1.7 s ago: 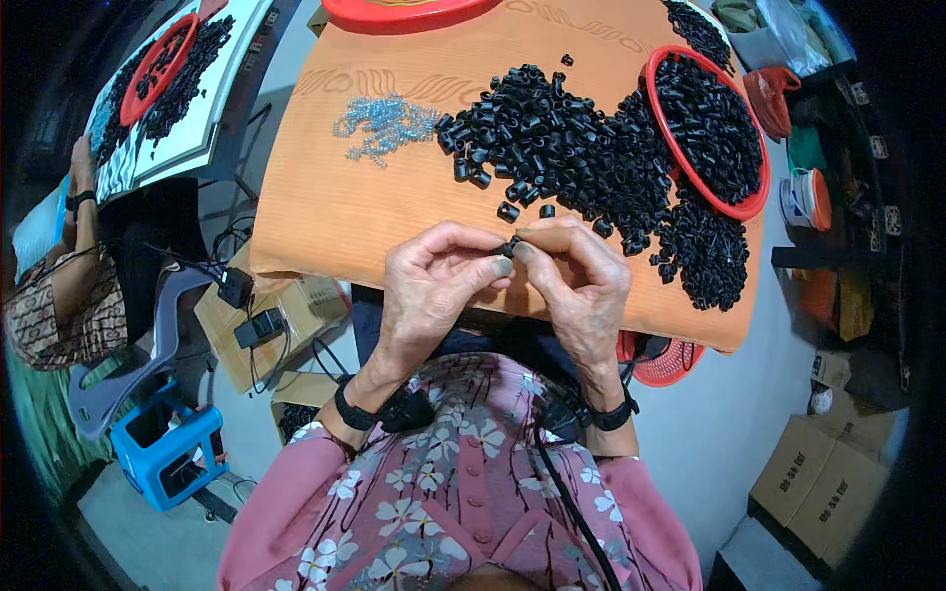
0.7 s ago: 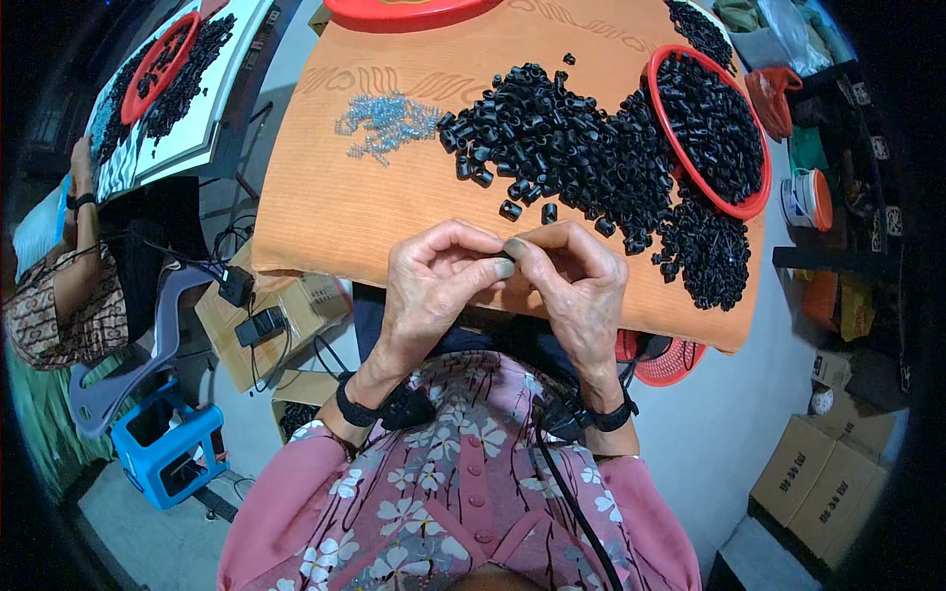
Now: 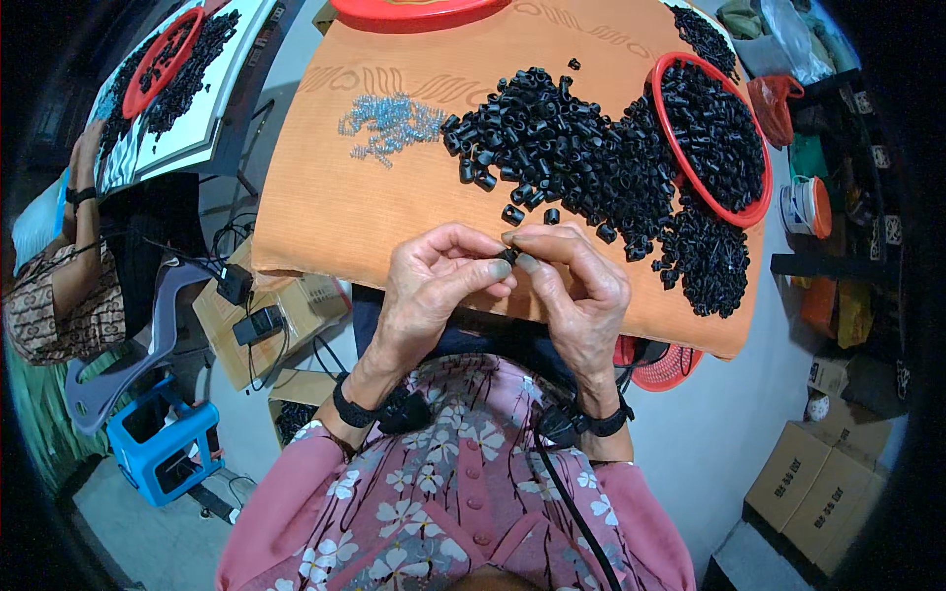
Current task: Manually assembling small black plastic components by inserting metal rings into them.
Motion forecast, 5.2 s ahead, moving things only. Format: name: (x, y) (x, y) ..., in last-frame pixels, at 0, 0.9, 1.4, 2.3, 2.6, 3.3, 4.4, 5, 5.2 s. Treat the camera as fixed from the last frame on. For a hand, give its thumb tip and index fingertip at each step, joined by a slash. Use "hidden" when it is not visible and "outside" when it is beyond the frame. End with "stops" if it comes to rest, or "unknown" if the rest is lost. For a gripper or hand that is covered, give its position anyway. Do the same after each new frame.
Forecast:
black plastic cap: (506, 257) (509, 247) (504, 247) (670, 191) hidden hidden hidden hidden hidden
black plastic cap: (513, 216) (513, 216) (513, 216) (513, 216) (513, 216) (454, 222) (387, 225) (454, 230) (455, 239)
small metal spring: hidden hidden hidden hidden hidden hidden (417, 215) (466, 223) (471, 232)
left hand: (497, 264)/(498, 248) (497, 257)/(497, 248) (494, 257)/(492, 251) (479, 239)/(487, 236) (462, 229)/(465, 221) (451, 230)/(456, 207) (391, 238)/(388, 209) (456, 244)/(458, 225) (459, 252)/(459, 234)
right hand: (530, 258)/(526, 245) (512, 275)/(525, 247) (494, 271)/(512, 244) (661, 202)/(680, 187) (677, 191)/(679, 182) (472, 231)/(475, 205) (434, 219)/(429, 209) (483, 234)/(489, 225) (487, 246)/(492, 237)

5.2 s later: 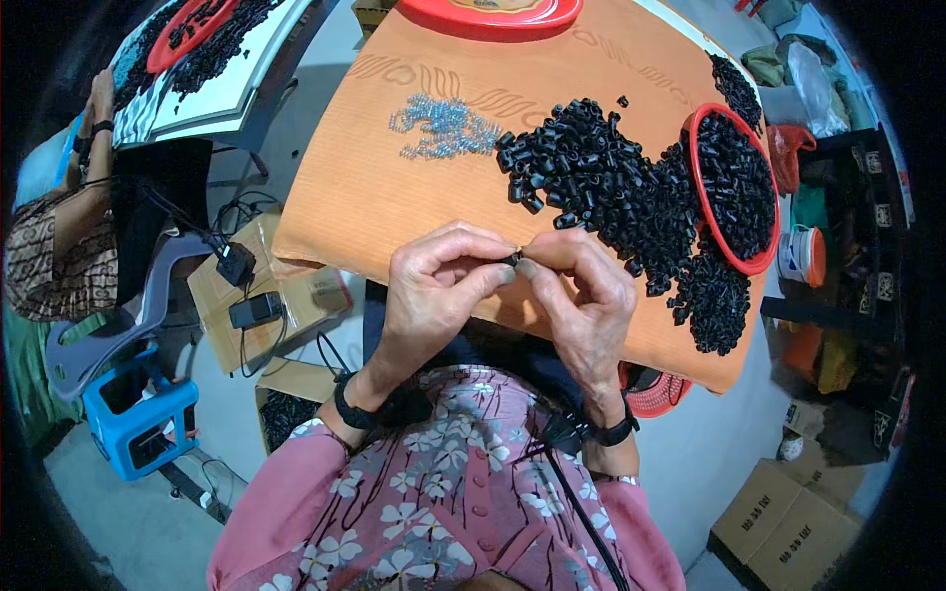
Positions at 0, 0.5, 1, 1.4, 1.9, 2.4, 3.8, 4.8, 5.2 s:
black plastic cap: (510, 259) (537, 301) (565, 295) (563, 286) (564, 287) (566, 273) (560, 274) (550, 265) (547, 273)
small black plastic insert: hidden hidden hidden hidden hidden (598, 267) (568, 265) (561, 255) (558, 265)
left hand: (503, 270)/(506, 252) (527, 310)/(533, 294) (549, 302)/(556, 288) (549, 294)/(561, 276) (557, 298)/(561, 279) (558, 281)/(562, 266) (549, 281)/(555, 264) (541, 277)/(544, 253) (535, 283)/(539, 266)
right hand: (532, 268)/(539, 260) (550, 312)/(553, 302) (574, 312)/(581, 301) (616, 266)/(626, 256) (624, 259)/(631, 256) (604, 279)/(612, 268) (571, 275)/(575, 266) (571, 268)/(570, 257) (568, 276)/(572, 270)

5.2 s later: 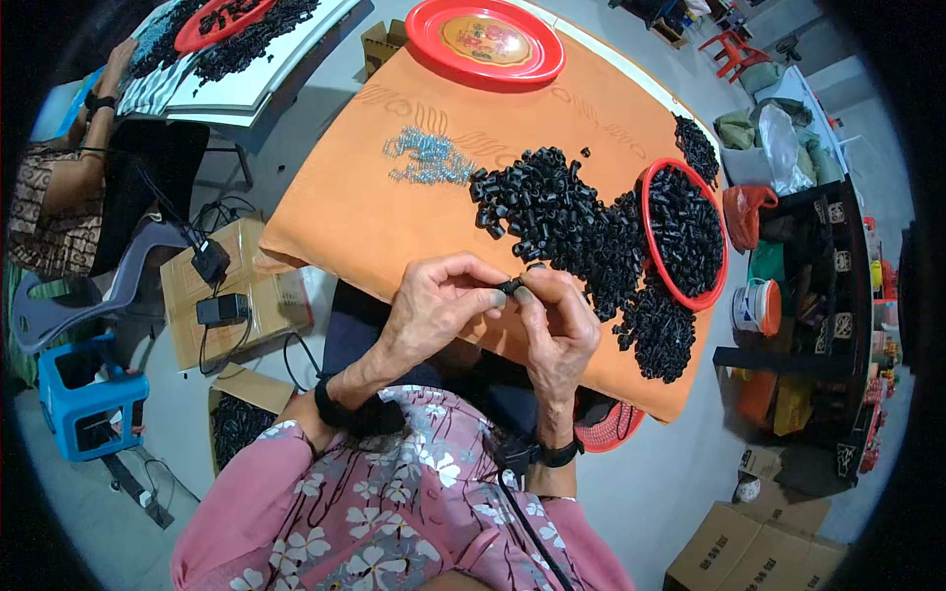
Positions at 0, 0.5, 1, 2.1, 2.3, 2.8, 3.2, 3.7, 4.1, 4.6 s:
black plastic cap: (506, 287) (505, 289) (498, 286) (497, 287) (496, 287) (690, 263) hidden hidden hidden hidden
black plastic cap: (539, 266) (539, 266) (539, 266) (539, 266) (539, 266) (539, 266) (539, 266) (472, 247) (404, 237) (386, 234)
left hand: (494, 298)/(499, 283) (494, 297)/(501, 282) (490, 293)/(494, 283) (489, 289)/(490, 284) (484, 290)/(487, 287) (476, 285)/(483, 282) (457, 266)/(463, 264) (451, 267)/(458, 252) (410, 253)/(415, 220) (385, 242)/(390, 214)
right hand: (524, 292)/(528, 287) (519, 296)/(523, 286) (487, 311)/(511, 282) (485, 302)/(508, 283) (486, 308)/(508, 288) (679, 273)/(689, 265) (553, 284)/(556, 271) (479, 256)/(490, 235) (444, 225)/(446, 215) (427, 237)/(423, 214)

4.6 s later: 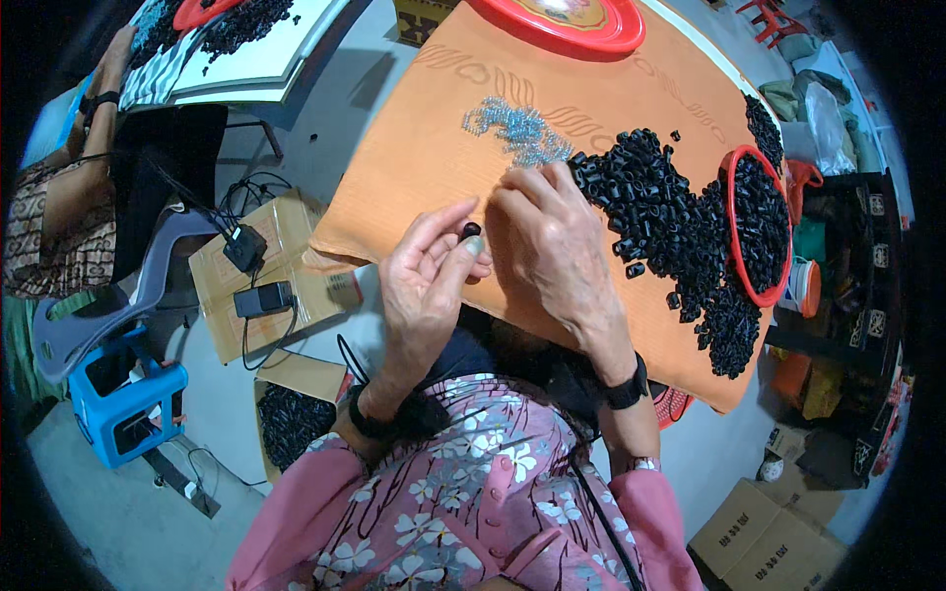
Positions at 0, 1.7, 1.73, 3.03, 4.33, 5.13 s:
black plastic cap: (470, 232) (579, 277) (580, 277) (549, 257) hidden (558, 259)
small metal spring: hidden (589, 272) (589, 272) (551, 257) hidden (560, 258)
left hand: (471, 242)/(472, 206) (570, 288)/(570, 267) (570, 288)/(571, 267) (534, 268)/(542, 247) unknown
right hand: (514, 231)/(511, 207) (598, 288)/(604, 278) (597, 290)/(603, 279) (640, 252)/(646, 241) (620, 249)/(629, 235) (590, 291)/(601, 282)

